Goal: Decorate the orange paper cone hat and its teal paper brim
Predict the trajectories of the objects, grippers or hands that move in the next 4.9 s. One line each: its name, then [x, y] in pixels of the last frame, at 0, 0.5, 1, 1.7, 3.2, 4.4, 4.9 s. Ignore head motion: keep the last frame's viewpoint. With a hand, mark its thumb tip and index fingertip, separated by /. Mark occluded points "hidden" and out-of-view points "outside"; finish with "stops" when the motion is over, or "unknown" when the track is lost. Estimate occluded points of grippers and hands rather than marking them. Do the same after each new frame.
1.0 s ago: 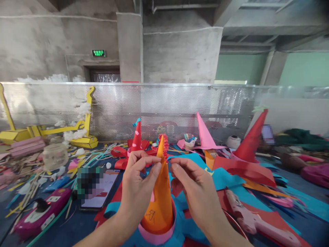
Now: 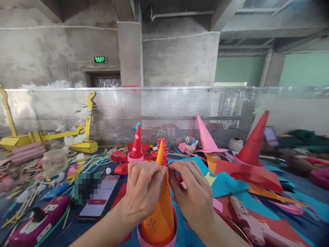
orange paper cone hat with red frill and teal brim: [161, 209] [161, 209] [156, 202] [156, 215] [156, 214] [158, 215] [158, 216]
left hand: [159, 171]/[166, 169] [148, 165]/[143, 152] [166, 179]/[161, 163] [166, 186]/[161, 175] [153, 168]/[152, 168] [152, 169]/[153, 174] [153, 171]/[155, 172]
right hand: [172, 171]/[168, 172] [174, 180]/[176, 188] [168, 166]/[176, 153] [162, 168]/[171, 151] [158, 167]/[167, 149] [158, 168]/[163, 154] [158, 168]/[164, 155]

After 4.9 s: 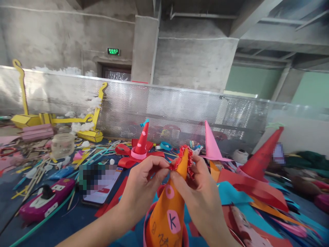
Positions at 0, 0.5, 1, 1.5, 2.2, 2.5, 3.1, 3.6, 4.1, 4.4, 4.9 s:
left hand: [166, 170]/[167, 170] [170, 170]/[169, 167] [167, 169]/[166, 168] [168, 170]/[167, 169] [167, 169]/[168, 168] [168, 169]/[169, 170] [167, 171]/[168, 169] [165, 170]/[164, 166] [167, 165]/[169, 172] [168, 168]/[173, 165] [168, 170]/[171, 168]
right hand: [173, 167]/[178, 155] [179, 175]/[184, 156] [193, 176]/[190, 173] [191, 177]/[191, 178] [191, 175]/[195, 179] [191, 175]/[195, 180] [188, 173]/[191, 175] [191, 177]/[191, 175] [190, 173]/[187, 175] [188, 173]/[185, 175] [187, 174]/[184, 175]

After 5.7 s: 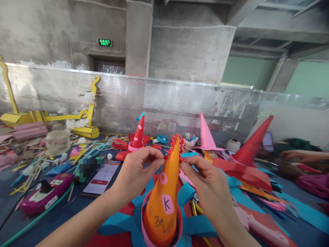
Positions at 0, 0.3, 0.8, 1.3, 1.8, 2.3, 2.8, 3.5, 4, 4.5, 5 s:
orange paper cone hat with red frill and teal brim: [164, 200] [164, 201] [163, 200] [163, 200] [164, 200] [164, 200] [164, 200] [163, 212] [162, 215] [171, 217] [164, 193]
left hand: [162, 160]/[162, 161] [160, 158]/[161, 162] [160, 159]/[160, 156] [161, 157]/[160, 157] [163, 165]/[160, 160] [165, 164]/[161, 160] [164, 162]/[161, 157] [145, 180]/[145, 174] [174, 201]/[160, 162] [179, 210]/[172, 168] [159, 187]/[165, 153]
right hand: [180, 161]/[179, 166] [180, 162]/[180, 167] [178, 166]/[176, 160] [184, 161]/[180, 161] [183, 163]/[180, 163] [183, 161]/[179, 165] [187, 162]/[182, 160] [202, 181]/[198, 189] [182, 167]/[177, 167] [183, 170]/[184, 168] [234, 207]/[227, 230]

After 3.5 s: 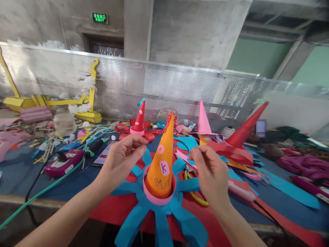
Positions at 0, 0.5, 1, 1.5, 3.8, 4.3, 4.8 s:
orange paper cone hat with red frill and teal brim: [161, 169] [161, 171] [168, 172] [162, 156] [161, 154] [158, 156] [159, 154]
left hand: [147, 147]/[147, 144] [170, 164]/[159, 138] [174, 168]/[170, 142] [159, 151]/[165, 129] [156, 145]/[154, 139] [140, 163]/[138, 152] [167, 157]/[158, 133]
right hand: [193, 150]/[190, 156] [178, 139]/[174, 138] [178, 141]/[180, 141] [215, 165]/[208, 182] outside unknown

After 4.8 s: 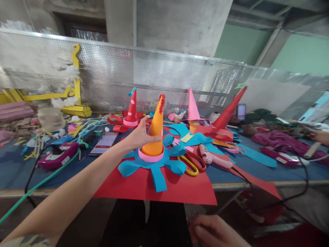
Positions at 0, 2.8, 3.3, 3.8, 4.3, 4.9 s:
left hand: [161, 139]/[152, 120] [158, 139]/[160, 127] [159, 138]/[157, 130] [157, 140]/[157, 131] [156, 143]/[161, 131] [159, 148]/[160, 134]
right hand: [193, 225]/[194, 237] [201, 201]/[197, 207] [171, 149]/[166, 151] [162, 145]/[163, 147] unknown

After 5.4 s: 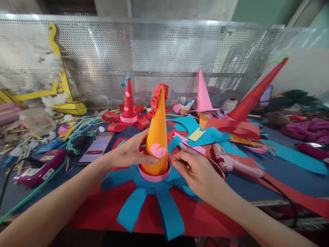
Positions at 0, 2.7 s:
left hand: [159, 161]/[162, 137] [162, 150]/[147, 124]
right hand: [172, 163]/[171, 170] [218, 187]/[211, 189]

